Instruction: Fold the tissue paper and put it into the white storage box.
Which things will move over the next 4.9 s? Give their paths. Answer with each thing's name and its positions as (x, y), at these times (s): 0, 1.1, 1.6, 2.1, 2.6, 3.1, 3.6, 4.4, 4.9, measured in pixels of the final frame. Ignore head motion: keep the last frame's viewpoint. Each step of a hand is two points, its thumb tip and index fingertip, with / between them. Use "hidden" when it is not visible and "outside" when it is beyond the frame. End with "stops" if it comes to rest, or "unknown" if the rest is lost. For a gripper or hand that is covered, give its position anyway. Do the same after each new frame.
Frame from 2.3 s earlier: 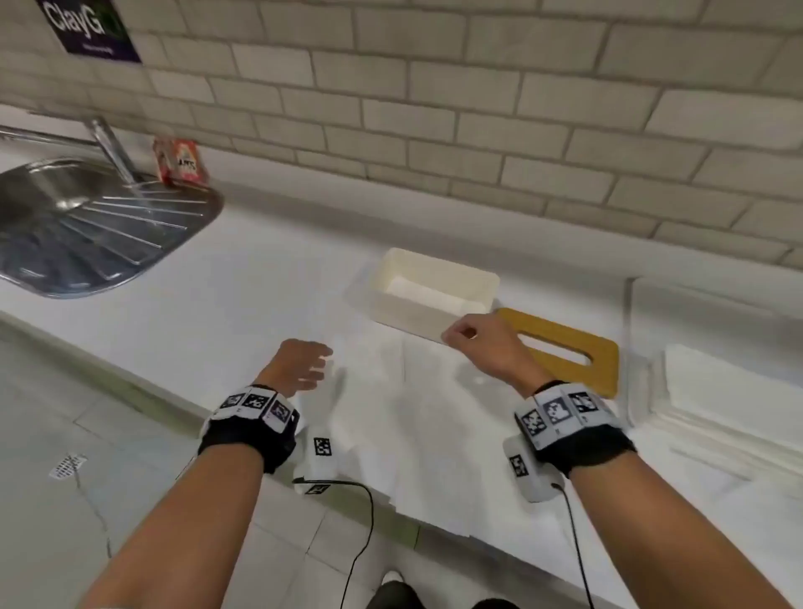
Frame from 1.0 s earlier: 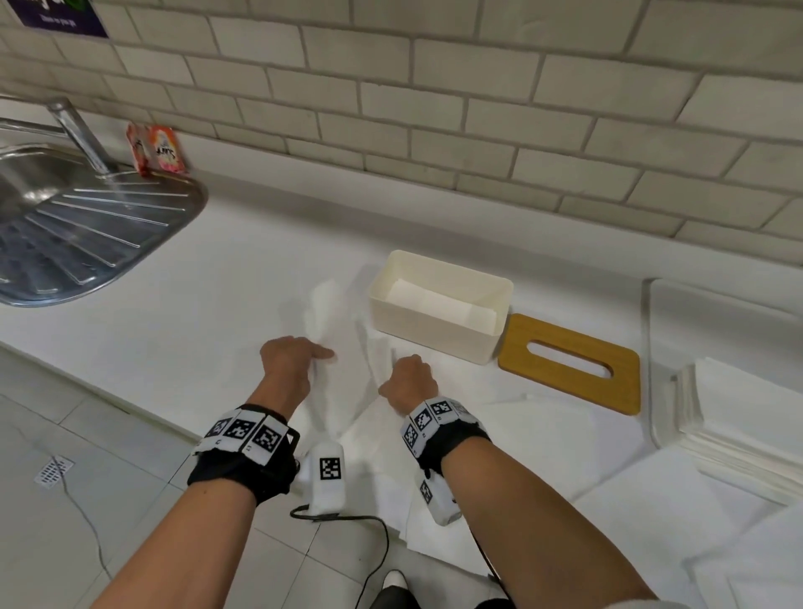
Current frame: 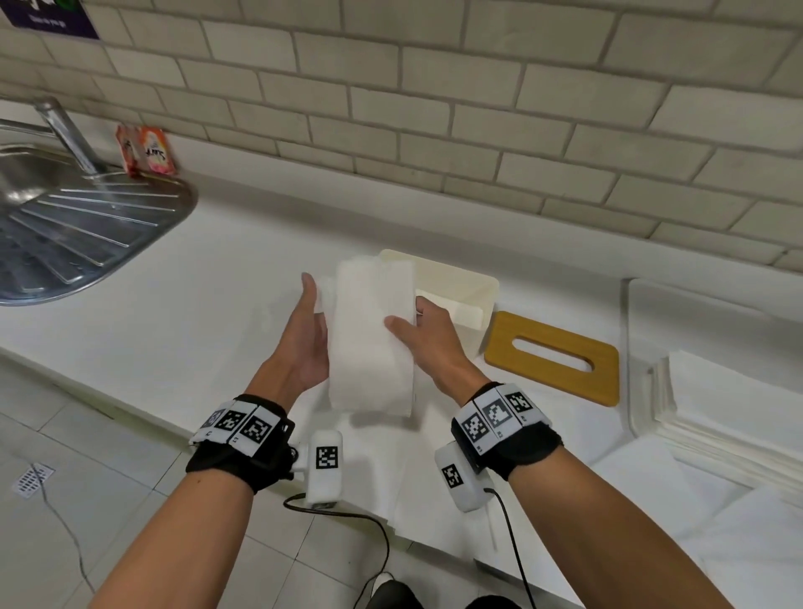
white tissue paper bunch: (371, 334) (379, 341) (387, 346) (387, 343) (409, 353) (394, 330) (390, 347) (395, 304) (419, 362)
left hand: (318, 277)/(368, 304) (385, 349)/(376, 322) (374, 340)/(364, 338) (368, 340)/(358, 339) (399, 351)/(389, 340) (391, 316)/(376, 298) (392, 352)/(386, 330) (383, 309)/(403, 299) (383, 362)/(379, 345)
right hand: (387, 317)/(391, 311) (393, 336)/(393, 314) (429, 299)/(402, 298) (438, 296)/(429, 294) (401, 313)/(389, 309) (400, 334)/(396, 319) (395, 347)/(393, 325) (433, 348)/(434, 329) (460, 366)/(455, 357)

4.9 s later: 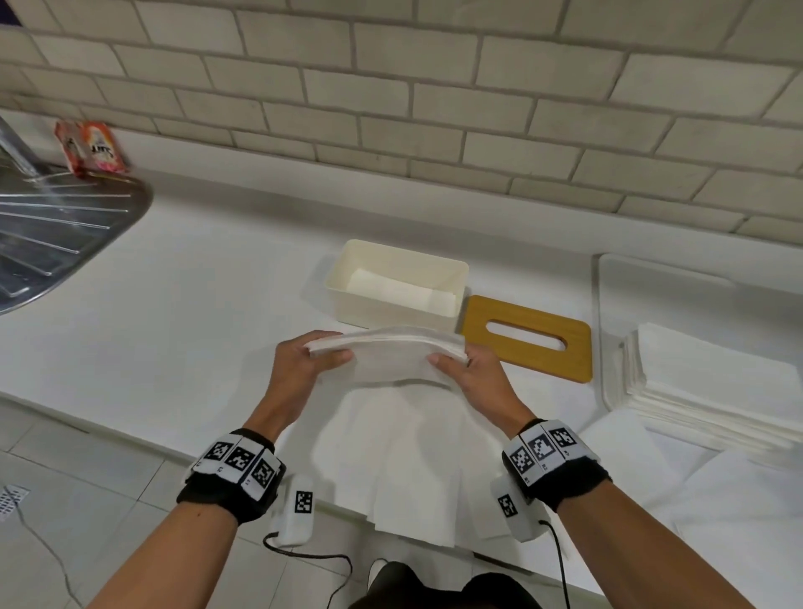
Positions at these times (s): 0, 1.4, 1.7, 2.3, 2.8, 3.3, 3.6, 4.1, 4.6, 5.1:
white tissue paper bunch: (389, 354) (390, 367) (391, 368) (725, 320) (787, 349) (675, 277) (483, 237) (401, 270) (397, 280) (395, 282)
left hand: (352, 357)/(346, 340) (356, 381)/(351, 362) (359, 377)/(354, 364) (633, 310)/(624, 290) (700, 338)/(670, 324) (585, 276)/(572, 266) (421, 242)/(417, 233) (366, 267)/(354, 257) (367, 272)/(364, 264) (384, 278)/(374, 289)
right hand: (431, 355)/(425, 346) (432, 372)/(426, 367) (431, 374)/(422, 369) (758, 330)/(751, 323) outside (702, 281)/(694, 273) (519, 247)/(516, 232) (447, 279)/(445, 268) (427, 278)/(428, 281) (414, 267)/(415, 280)

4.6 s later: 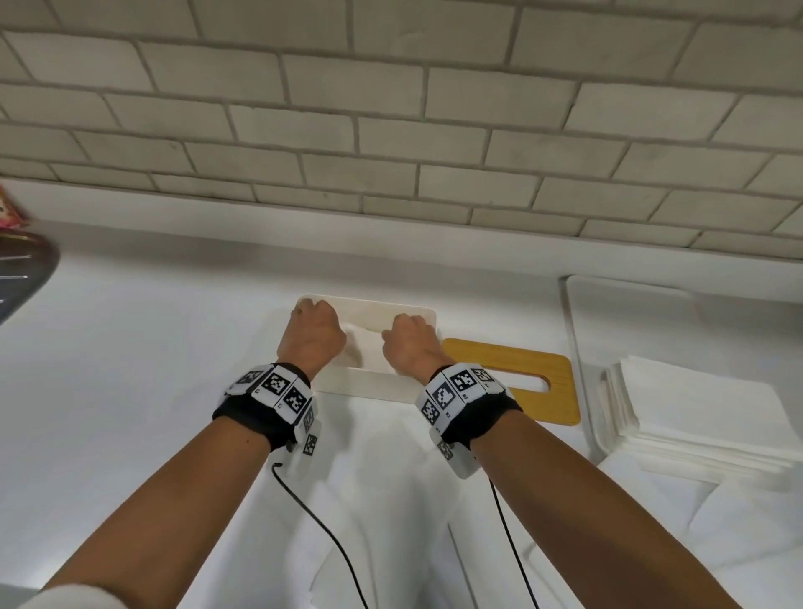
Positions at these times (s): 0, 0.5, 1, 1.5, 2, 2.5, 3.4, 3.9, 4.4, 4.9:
white tissue paper bunch: (363, 347) (361, 351) (373, 378) stops
white tissue paper bunch: (389, 490) (389, 490) (389, 490) (389, 490) (407, 480) (422, 482) (413, 433) (413, 441) (388, 421) (389, 417)
left hand: (326, 331)/(322, 320) (347, 337)/(337, 348) (383, 462)/(354, 456) (412, 507)/(363, 471) (397, 470)/(360, 448) (402, 481)/(350, 456) (433, 460)/(431, 432) (424, 444)/(401, 410) (405, 472)/(387, 421) (409, 476)/(391, 427)
right hand: (396, 334)/(397, 334) (380, 326)/(383, 337) (452, 443)/(457, 462) (451, 495)/(451, 505) (465, 474)/(456, 487) (493, 496)/(514, 467) (468, 436)/(452, 425) (433, 442)/(422, 428) (402, 466)/(395, 429) (398, 460)/(393, 426)

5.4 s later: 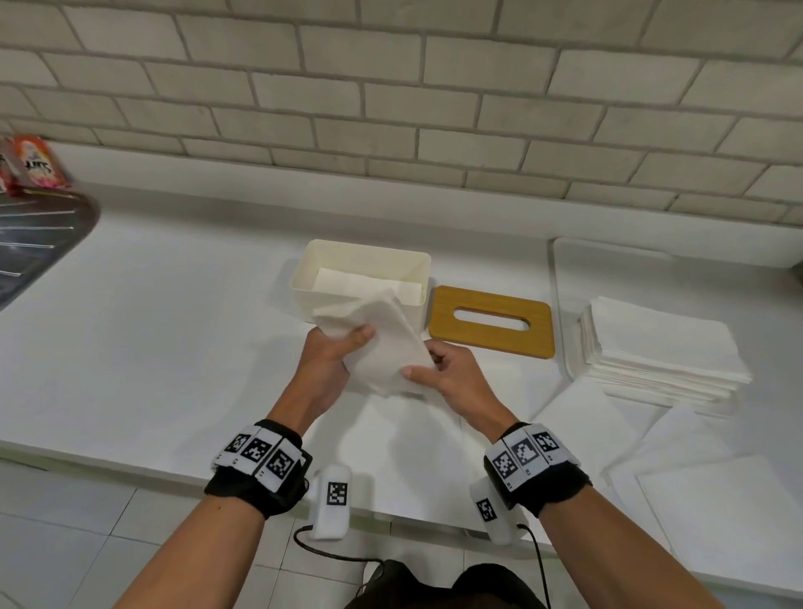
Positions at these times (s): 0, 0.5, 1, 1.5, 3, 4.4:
white tissue paper bunch: (379, 342) (397, 353) (380, 376) (379, 373) (365, 279) (371, 288)
left hand: (379, 325)/(375, 313) (361, 351)/(355, 329) (347, 383)/(342, 368) (340, 376)/(337, 365) (325, 272)/(321, 265) (441, 365)/(441, 369)
right hand: (402, 371)/(403, 352) (437, 355)/(436, 343) (421, 380)/(414, 375) (423, 380)/(415, 368) (404, 280)/(407, 274) (514, 385)/(528, 363)

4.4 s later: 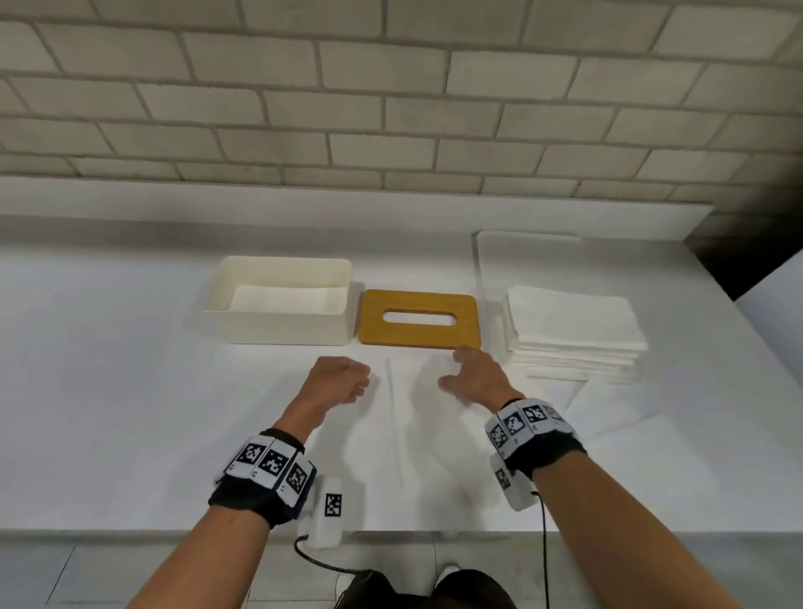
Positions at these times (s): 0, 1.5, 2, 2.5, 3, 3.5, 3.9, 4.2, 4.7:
white tissue paper bunch: (433, 421) (377, 376) (388, 372) (385, 372) (434, 381) (415, 360) (413, 365) stops
left hand: (367, 370)/(367, 375) (384, 364)/(380, 354) (386, 352)/(390, 354) (382, 352)/(386, 345) (402, 337)/(432, 350) (406, 352)/(406, 337) (412, 362)/(404, 333) (412, 359)/(403, 332) (413, 379)/(404, 341)
right hand: (442, 380)/(456, 356) (507, 399)/(538, 370) (507, 407)/(531, 367) (503, 409)/(507, 406) (442, 326)/(447, 329) (433, 335)/(420, 337) (418, 356)/(415, 335) (414, 355)/(411, 334) (406, 358)/(405, 338)

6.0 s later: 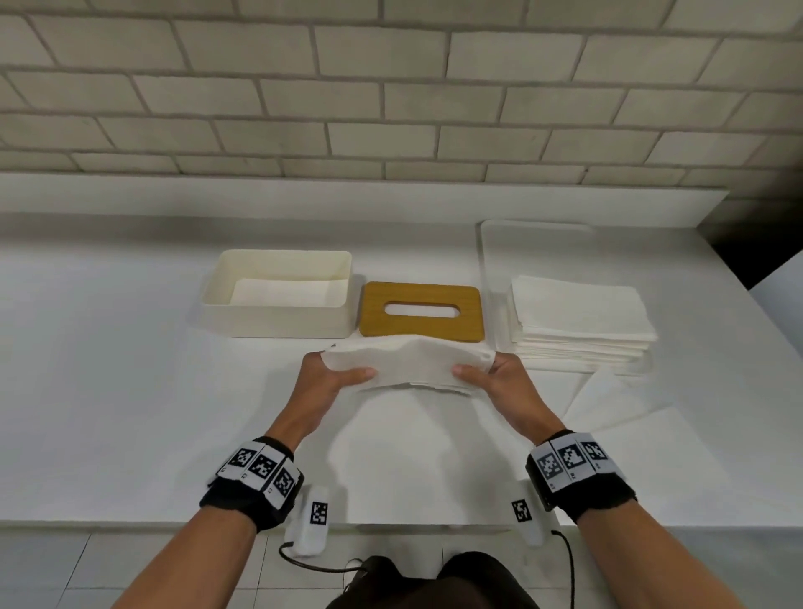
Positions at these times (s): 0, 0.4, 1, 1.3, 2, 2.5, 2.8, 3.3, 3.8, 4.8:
white tissue paper bunch: (409, 363) (412, 379) (413, 382) (417, 376) (417, 375) (402, 365) (319, 273) (279, 278) (276, 288) (301, 292)
left hand: (374, 373)/(368, 354) (380, 397)/(374, 365) (378, 392)/(365, 338) (379, 387)/(389, 353) (388, 394)/(376, 370) (362, 374)/(359, 354) (280, 288)/(271, 269) (253, 287)/(238, 280) (263, 289)/(251, 284) (500, 336)/(498, 346)
right hand: (453, 368)/(447, 355) (445, 386)/(443, 375) (447, 389)/(442, 372) (447, 383)/(443, 366) (447, 379)/(445, 368) (441, 360)/(439, 350) (373, 270)/(371, 260) (333, 271)/(333, 262) (298, 282)/(299, 278) (583, 363)/(591, 379)

